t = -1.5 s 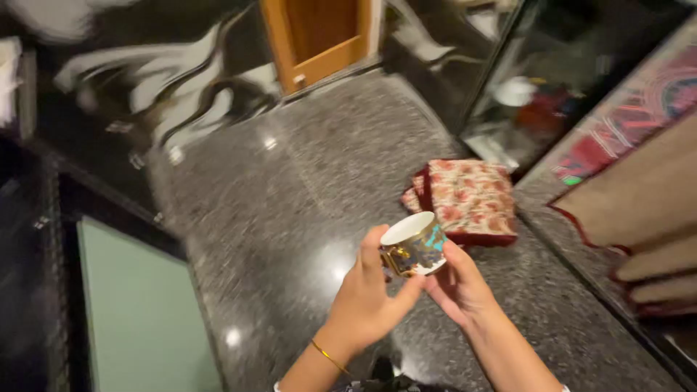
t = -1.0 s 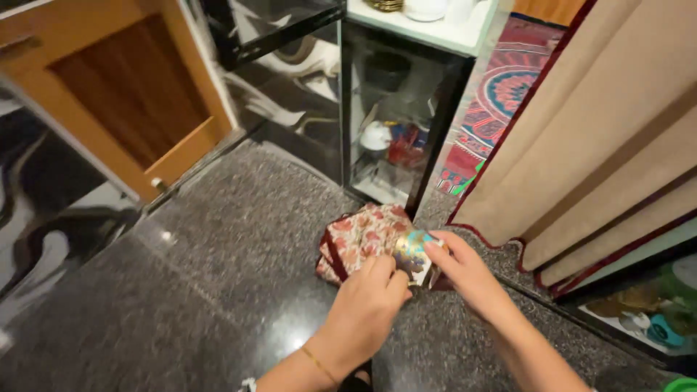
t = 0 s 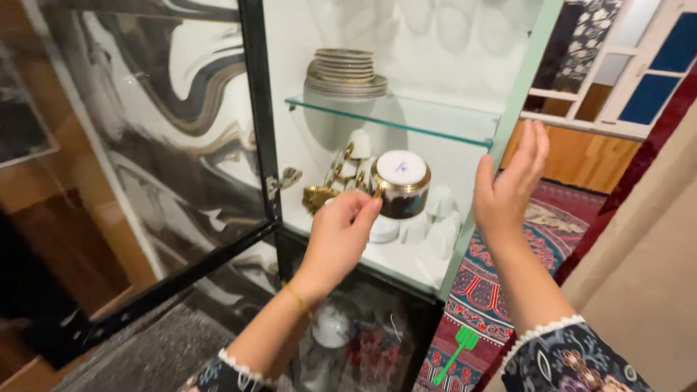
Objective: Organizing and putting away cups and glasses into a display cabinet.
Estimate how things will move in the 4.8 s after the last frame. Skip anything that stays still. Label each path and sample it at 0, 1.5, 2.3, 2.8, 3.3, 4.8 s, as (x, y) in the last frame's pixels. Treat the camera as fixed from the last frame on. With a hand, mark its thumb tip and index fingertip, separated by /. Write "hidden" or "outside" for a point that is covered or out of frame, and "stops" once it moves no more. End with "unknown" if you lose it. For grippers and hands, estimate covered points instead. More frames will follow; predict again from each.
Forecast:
gold-trimmed patterned teacup: (400, 185) (477, 104) (477, 104) (470, 105) (470, 105) hidden
left hand: (378, 203)/(374, 212) (495, 112)/(488, 116) (486, 107)/(490, 107) (460, 97)/(459, 101) (356, 190)/(356, 189) unknown
right hand: (488, 159)/(524, 123) (473, 151)/(517, 131) (471, 154)/(516, 134) (468, 158)/(513, 138) (449, 189)/(482, 161) unknown

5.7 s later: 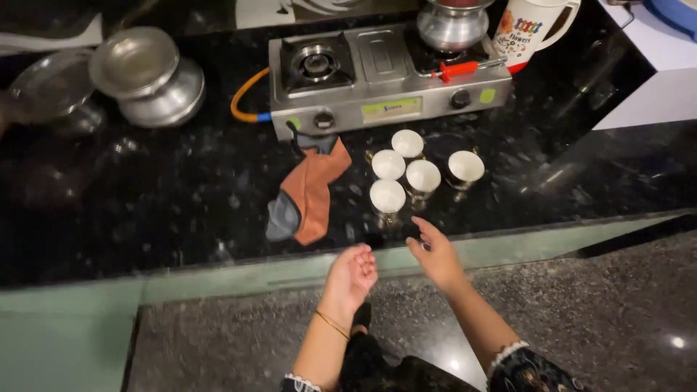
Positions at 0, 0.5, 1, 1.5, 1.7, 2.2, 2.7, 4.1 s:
gold-trimmed patterned teacup: (388, 199) (390, 203) (438, 230) outside outside hidden hidden hidden
left hand: (361, 249)/(364, 252) (350, 224)/(352, 227) (421, 261)/(420, 271) outside outside outside unknown
right hand: (408, 243)/(414, 222) (389, 229)/(394, 221) (437, 269)/(437, 258) outside outside unknown

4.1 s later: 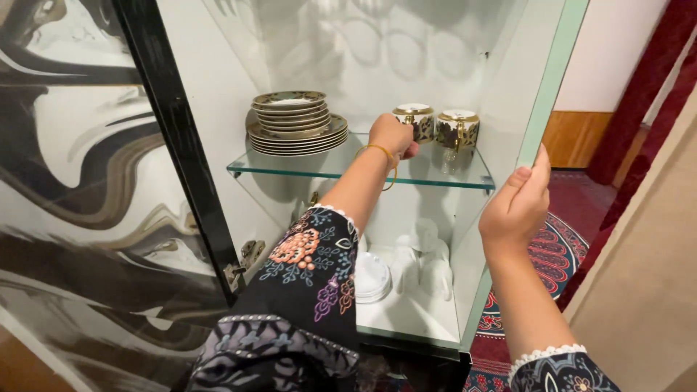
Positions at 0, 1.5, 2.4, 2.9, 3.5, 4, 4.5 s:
left hand: (411, 127)/(413, 132) (405, 130)/(409, 135) (405, 129)/(402, 115) (411, 131)/(403, 115) (412, 114)/(405, 119) (408, 114)/(404, 118) (409, 108)/(404, 122)
right hand: (526, 166)/(541, 141) (519, 167)/(529, 142) (514, 169)/(526, 144) (517, 171)/(530, 145) stops

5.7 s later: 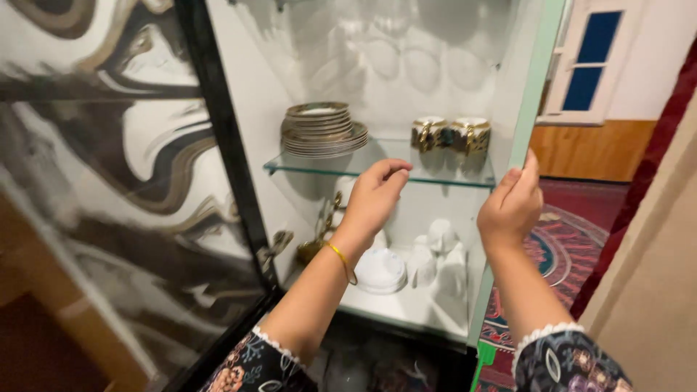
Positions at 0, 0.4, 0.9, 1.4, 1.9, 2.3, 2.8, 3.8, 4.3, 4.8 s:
left hand: (403, 174)/(409, 166) (349, 288)/(363, 283) outside unknown
right hand: (515, 168)/(528, 147) (487, 214)/(503, 188) outside unknown

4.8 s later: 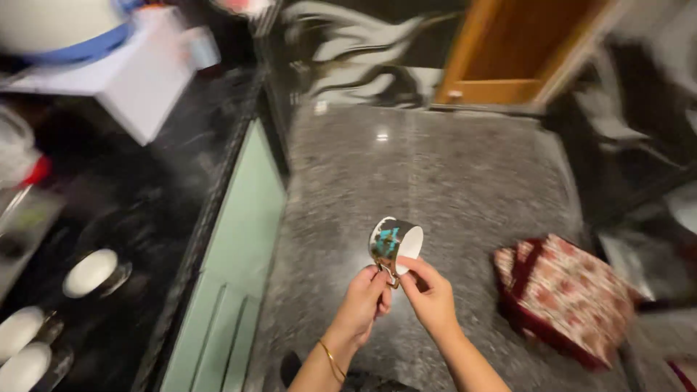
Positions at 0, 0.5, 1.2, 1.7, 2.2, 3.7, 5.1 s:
gold-trimmed patterned teacup: (395, 245) (631, 248) outside outside outside outside hidden
left hand: (385, 273)/(389, 280) (583, 260)/(576, 265) outside outside outside outside outside
right hand: (402, 275)/(400, 262) (639, 291)/(640, 280) outside outside outside outside outside

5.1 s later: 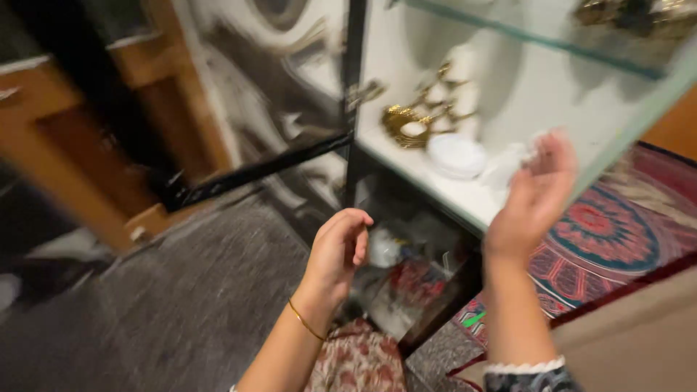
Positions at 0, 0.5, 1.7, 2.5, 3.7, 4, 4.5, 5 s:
left hand: (357, 216)/(365, 223) outside unknown
right hand: (519, 173)/(555, 137) (253, 339)/(243, 326) unknown

